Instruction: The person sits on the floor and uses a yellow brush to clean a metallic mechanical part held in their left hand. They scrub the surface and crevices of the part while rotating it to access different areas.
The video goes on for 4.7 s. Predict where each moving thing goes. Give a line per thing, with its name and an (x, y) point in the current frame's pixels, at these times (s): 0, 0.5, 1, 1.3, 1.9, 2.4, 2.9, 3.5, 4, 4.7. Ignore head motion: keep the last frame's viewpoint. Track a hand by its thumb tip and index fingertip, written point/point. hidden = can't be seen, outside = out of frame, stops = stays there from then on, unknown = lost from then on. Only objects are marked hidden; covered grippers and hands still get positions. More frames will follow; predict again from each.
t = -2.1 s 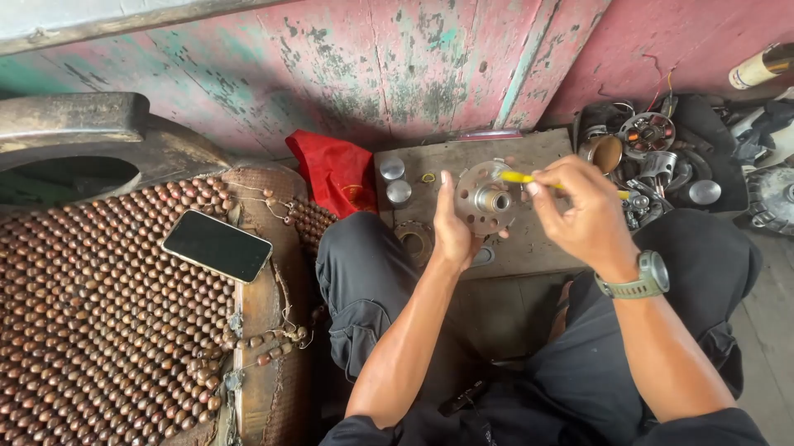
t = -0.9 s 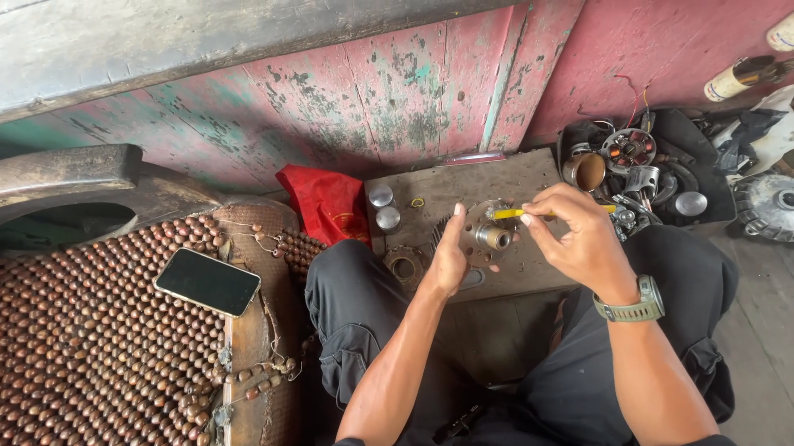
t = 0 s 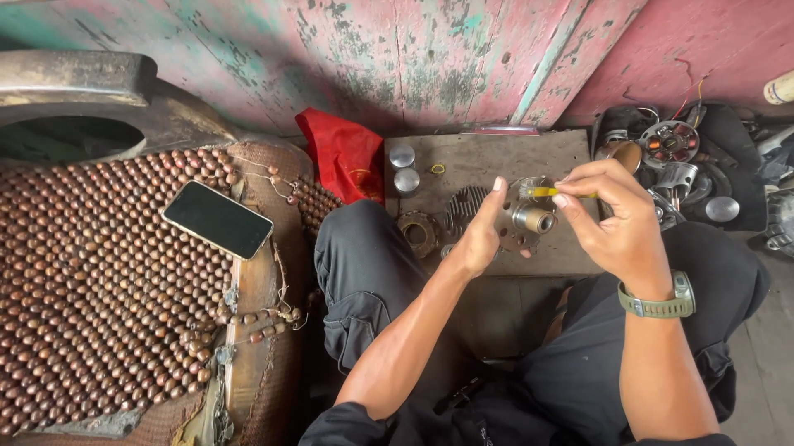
round perforated metal plate with hub: (526, 216) (522, 219) (521, 227) (525, 230) (523, 233) (510, 214) (519, 204) (539, 212) (534, 213) (529, 228)
yellow-handled wire brush: (571, 191) (561, 189) (564, 172) (562, 192) (563, 198) (585, 199) (601, 194) (598, 197) (597, 201) (589, 212)
left hand: (501, 177)/(550, 200) (497, 182)/(552, 183) (503, 185)/(558, 208) (507, 188)/(560, 213) (501, 189)/(561, 210) (473, 171)/(532, 189) (488, 165)/(544, 184) (515, 171)/(568, 182) (513, 180)/(565, 180) (499, 201)/(547, 190)
right hand: (561, 195)/(561, 193) (568, 184)/(571, 175) (569, 172)/(568, 166) (565, 177)/(566, 171) (569, 182)/(567, 172) (570, 193)/(563, 187) (569, 193)/(569, 205) (591, 196)/(584, 192) (583, 205)/(579, 197) (569, 216)/(562, 209)

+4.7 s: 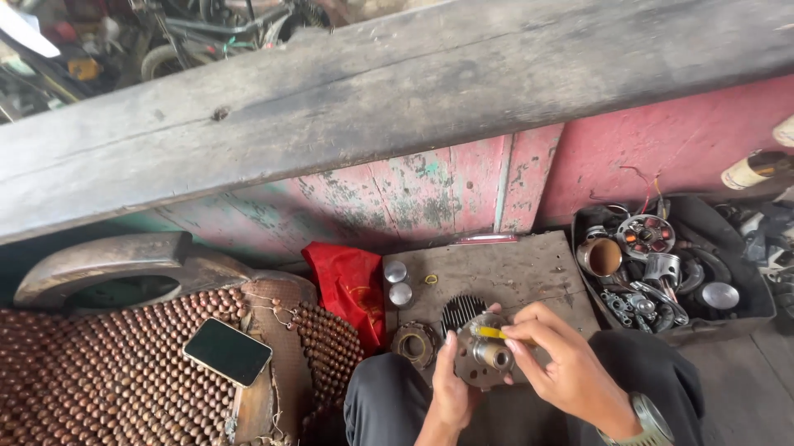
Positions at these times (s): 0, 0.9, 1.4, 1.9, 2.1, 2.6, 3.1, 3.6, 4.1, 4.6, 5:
round perforated metal plate with hub: (485, 352) (479, 352) (477, 351) (507, 355) (507, 353) (497, 355) stops
yellow-handled wire brush: (528, 338) (532, 347) (539, 339) (561, 352) (565, 345) (544, 350) (552, 348) (553, 346) (543, 354) (560, 351) (557, 354)
left hand: (451, 329)/(500, 311) (453, 329)/(498, 312) (449, 329)/(495, 308) (483, 328)/(528, 316) (479, 326)/(526, 315) (470, 327)/(515, 318) stops
right hand: (512, 344)/(505, 336) (504, 349)/(502, 345) (514, 340)/(510, 336) (542, 352)/(535, 346) (551, 347)/(545, 341) (529, 351)/(524, 345) (533, 349)/(527, 343) (535, 346)/(528, 340) (525, 354)/(520, 350) (534, 348)/(529, 344) (531, 350)/(527, 343)

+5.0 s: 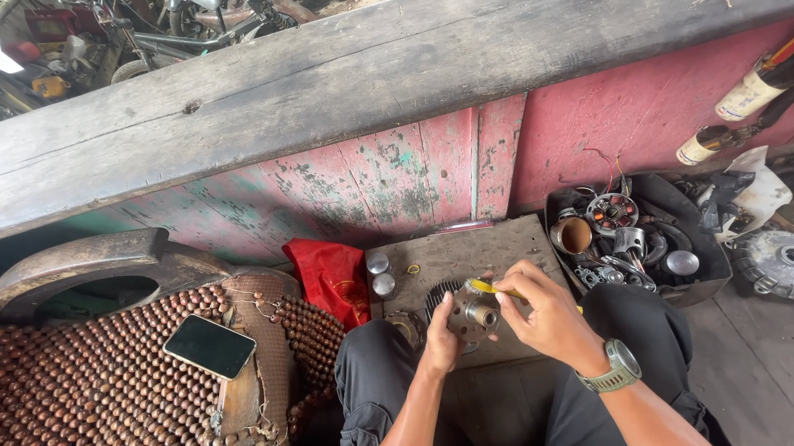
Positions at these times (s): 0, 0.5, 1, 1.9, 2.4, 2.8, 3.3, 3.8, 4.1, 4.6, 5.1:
left hand: (450, 290)/(489, 277) (454, 291)/(491, 278) (450, 290)/(490, 277) (450, 290)/(490, 278) (444, 284)/(491, 297) (445, 288)/(490, 297) (442, 285)/(487, 291) (446, 287)/(489, 292) stops
right hand: (501, 297)/(497, 292) (496, 300)/(497, 296) (500, 297)/(504, 295) (497, 299)/(503, 299) (495, 297)/(506, 307) (491, 300)/(500, 310) (496, 293)/(505, 302) stops

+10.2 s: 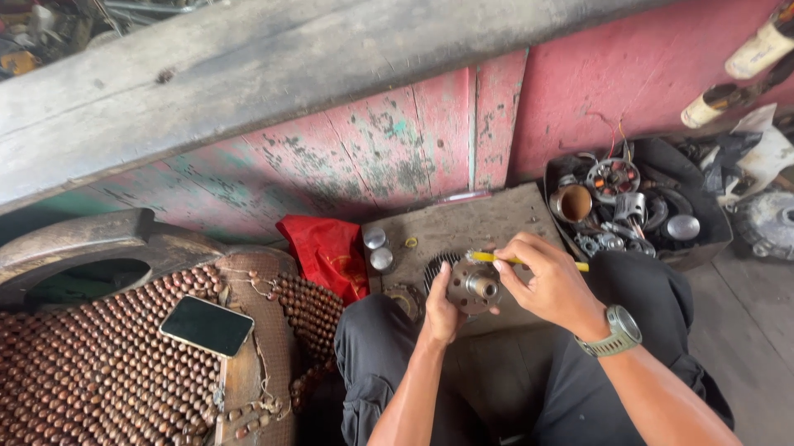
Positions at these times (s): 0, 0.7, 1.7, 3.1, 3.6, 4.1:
left hand: (440, 254)/(492, 269) (441, 251)/(487, 270) (436, 250)/(480, 253) (443, 256)/(477, 248) (445, 259)/(480, 250) (432, 258)/(464, 246)

